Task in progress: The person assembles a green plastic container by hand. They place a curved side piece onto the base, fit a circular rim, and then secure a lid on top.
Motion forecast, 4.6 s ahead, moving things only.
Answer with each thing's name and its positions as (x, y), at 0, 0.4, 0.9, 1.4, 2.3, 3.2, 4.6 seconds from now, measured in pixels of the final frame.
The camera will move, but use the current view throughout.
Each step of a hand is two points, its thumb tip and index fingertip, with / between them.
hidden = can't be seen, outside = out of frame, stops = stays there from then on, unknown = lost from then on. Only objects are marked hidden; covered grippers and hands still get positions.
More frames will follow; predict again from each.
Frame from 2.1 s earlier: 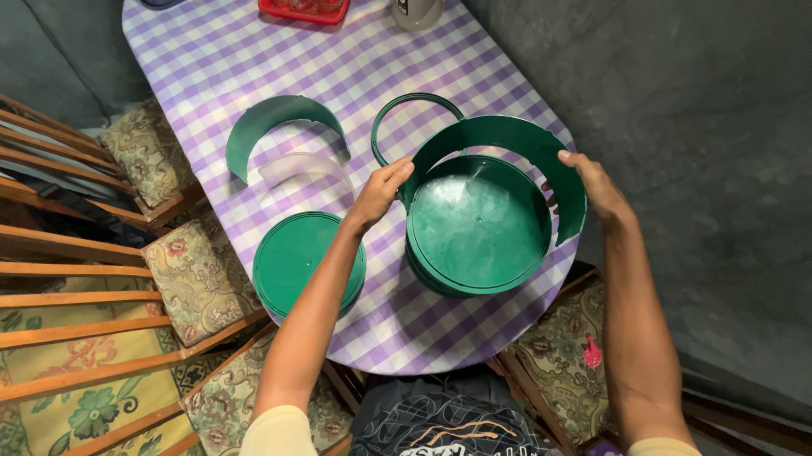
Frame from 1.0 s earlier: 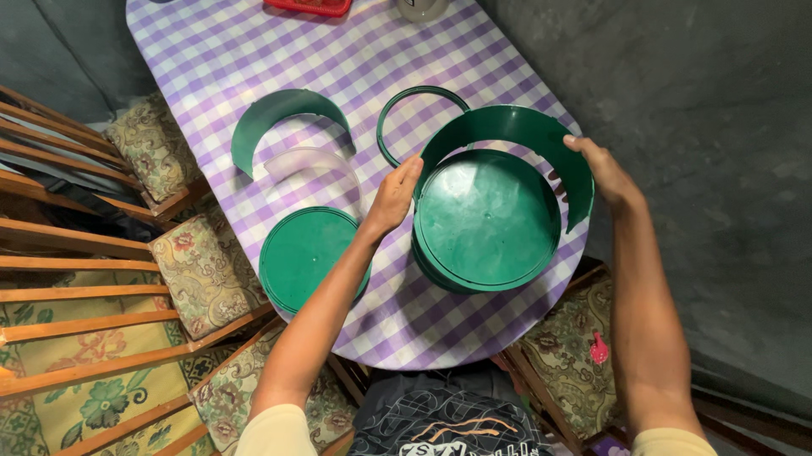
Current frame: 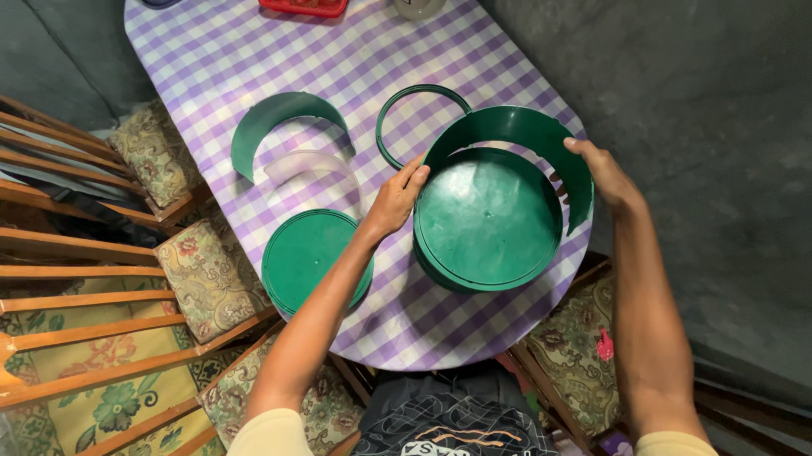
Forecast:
curved green plastic side panel: (516, 127) (512, 127) (514, 126) (514, 130) (511, 135) (514, 140) (506, 140)
left hand: (424, 170)/(425, 153) (439, 151)/(425, 165) (432, 147)/(426, 168) (435, 145)/(427, 164) (435, 146)/(425, 169) (469, 136)/(468, 132) (473, 140)/(464, 137)
right hand: (569, 141)/(556, 159) (566, 146)/(555, 164) (564, 139)/(559, 160) (567, 146)/(553, 170) (568, 156)/(552, 178) (563, 153)/(552, 178) (536, 157)/(549, 155)

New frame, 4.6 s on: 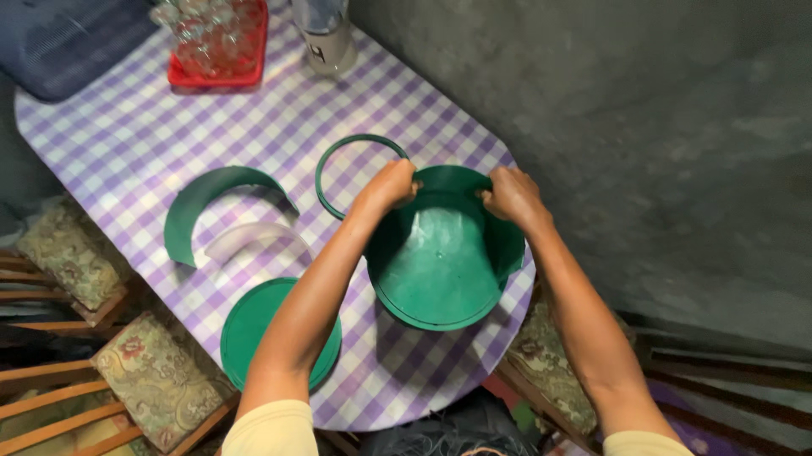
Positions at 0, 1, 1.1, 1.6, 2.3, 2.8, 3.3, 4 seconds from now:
left hand: (419, 185)/(409, 183) (421, 183)/(412, 180) (421, 182)/(411, 179) (421, 183)/(411, 178) (493, 318)/(506, 283) (484, 331)/(507, 285) (484, 324)/(506, 283) (485, 319)/(503, 283)
right hand: (480, 193)/(492, 189) (498, 196)/(501, 187) (495, 197)/(500, 184) (510, 220)/(514, 203) (517, 222)/(518, 210) (519, 218)/(519, 209) (516, 218)/(518, 210) (518, 239)/(538, 224)

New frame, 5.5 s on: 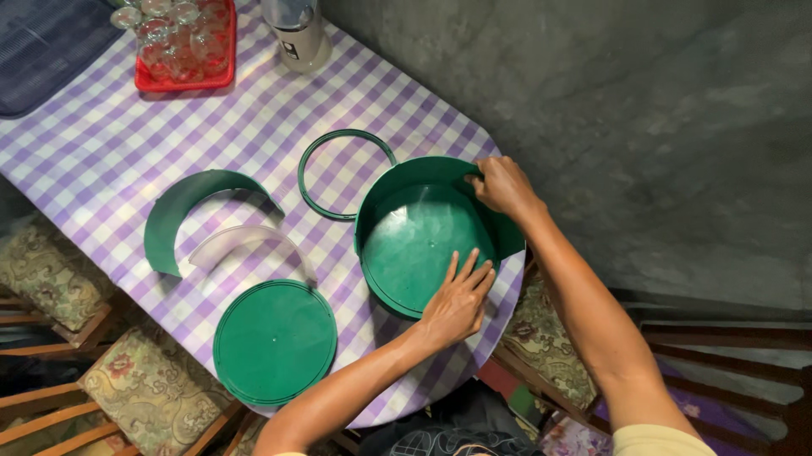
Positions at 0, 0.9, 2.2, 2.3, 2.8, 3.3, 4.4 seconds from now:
left hand: (482, 303)/(492, 268) (383, 184)/(375, 188) (392, 187)/(378, 196) (391, 186)/(379, 194) (390, 185)/(371, 190) (392, 181)/(374, 195) (335, 224)/(354, 216)
right hand: (470, 177)/(479, 176) (448, 176)/(447, 174) (474, 187)/(474, 189) (472, 186)/(472, 187) (462, 174)/(466, 188) (463, 173)/(469, 188) (512, 219)/(500, 196)

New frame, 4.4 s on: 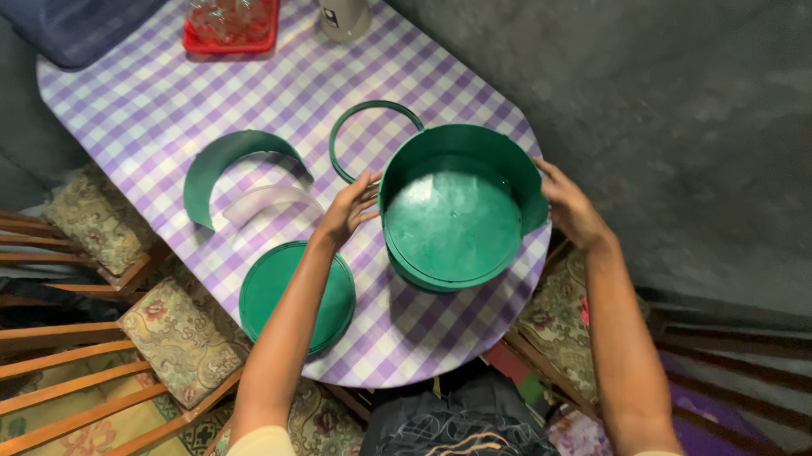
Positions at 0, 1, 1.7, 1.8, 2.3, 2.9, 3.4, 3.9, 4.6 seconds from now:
green circular rim: (377, 143) (377, 143) (377, 143) (377, 143) (377, 143) (377, 143) (375, 139) (353, 118) (362, 47)
left hand: (366, 178)/(384, 175) (396, 232)/(383, 212) (383, 223)/(376, 215) (383, 223)/(377, 214) (355, 242)/(345, 226) (367, 193)/(373, 178) (369, 179)/(372, 179) (368, 139)/(369, 133) (353, 151)/(362, 138)
right hand: (545, 184)/(534, 164) (521, 234)/(526, 223) (515, 207)/(513, 218) (516, 207)/(514, 218) (509, 222)/(524, 200) (498, 277)/(497, 270) (528, 246)/(525, 248) (581, 152)/(578, 154) (452, 71)/(445, 67)

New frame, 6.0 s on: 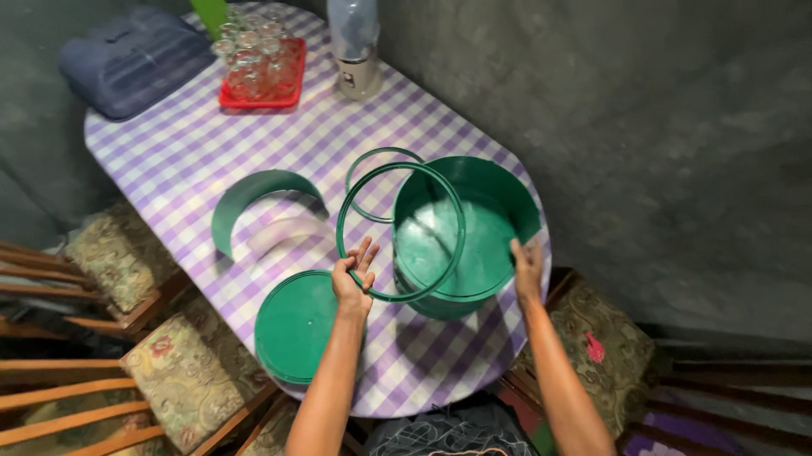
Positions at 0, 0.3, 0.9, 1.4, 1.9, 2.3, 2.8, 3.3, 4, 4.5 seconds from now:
curved green plastic side panel: (477, 177) (487, 181) (521, 170) stops
round green container base: (457, 251) (461, 250) (495, 243) stops
green circular rim: (401, 232) (430, 229) (446, 207) (519, 198) (573, 210) (571, 216) (530, 209) (530, 186) (533, 164) (514, 197)
left hand: (351, 260)/(356, 254) (379, 255)/(385, 252) (390, 225)/(395, 222) (442, 209)/(445, 208) (504, 235)/(499, 195) (496, 245)/(497, 209) (438, 199)/(447, 180) (426, 184)/(443, 172) (457, 212)/(458, 184) (437, 162)/(445, 152)
right hand: (515, 243)/(526, 233) (525, 246)/(521, 241) (588, 260)/(601, 250) (598, 225)/(585, 214) (644, 234)/(627, 231) (639, 238)/(623, 234) (608, 234)/(596, 223) (601, 221)/(589, 218) (577, 231)/(568, 226) (586, 234)/(579, 226)

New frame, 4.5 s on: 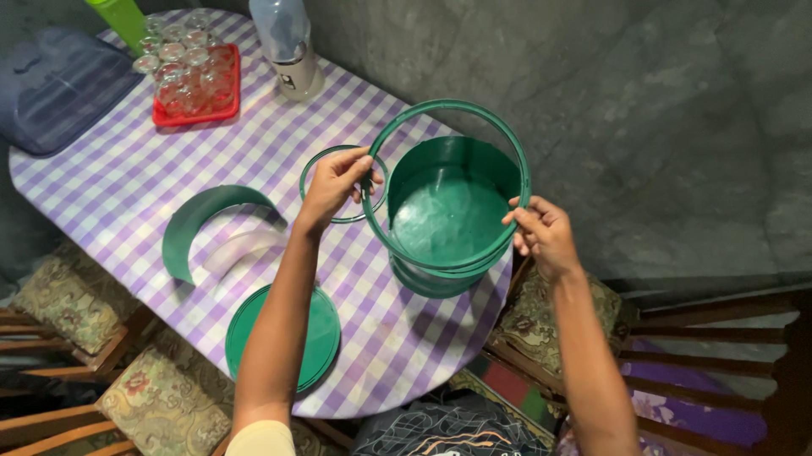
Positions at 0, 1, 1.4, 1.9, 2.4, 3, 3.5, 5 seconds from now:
green circular rim: (445, 185) (456, 151) (463, 166) (483, 222) (455, 201) (453, 196) (453, 198) (453, 204)
left hand: (367, 161)/(376, 149) (390, 202)/(383, 175) (407, 231)/(398, 207) (426, 279)/(421, 249) (387, 219)/(381, 205) (385, 217)/(378, 203) (385, 193)/(381, 185) (414, 147)/(418, 150)
right hand: (521, 210)/(514, 204) (522, 210)/(508, 192) (525, 202)/(526, 190) (545, 191)/(548, 183) (514, 165)/(518, 157) (509, 161)/(513, 151) (508, 161)/(513, 150) (503, 159)/(508, 150)

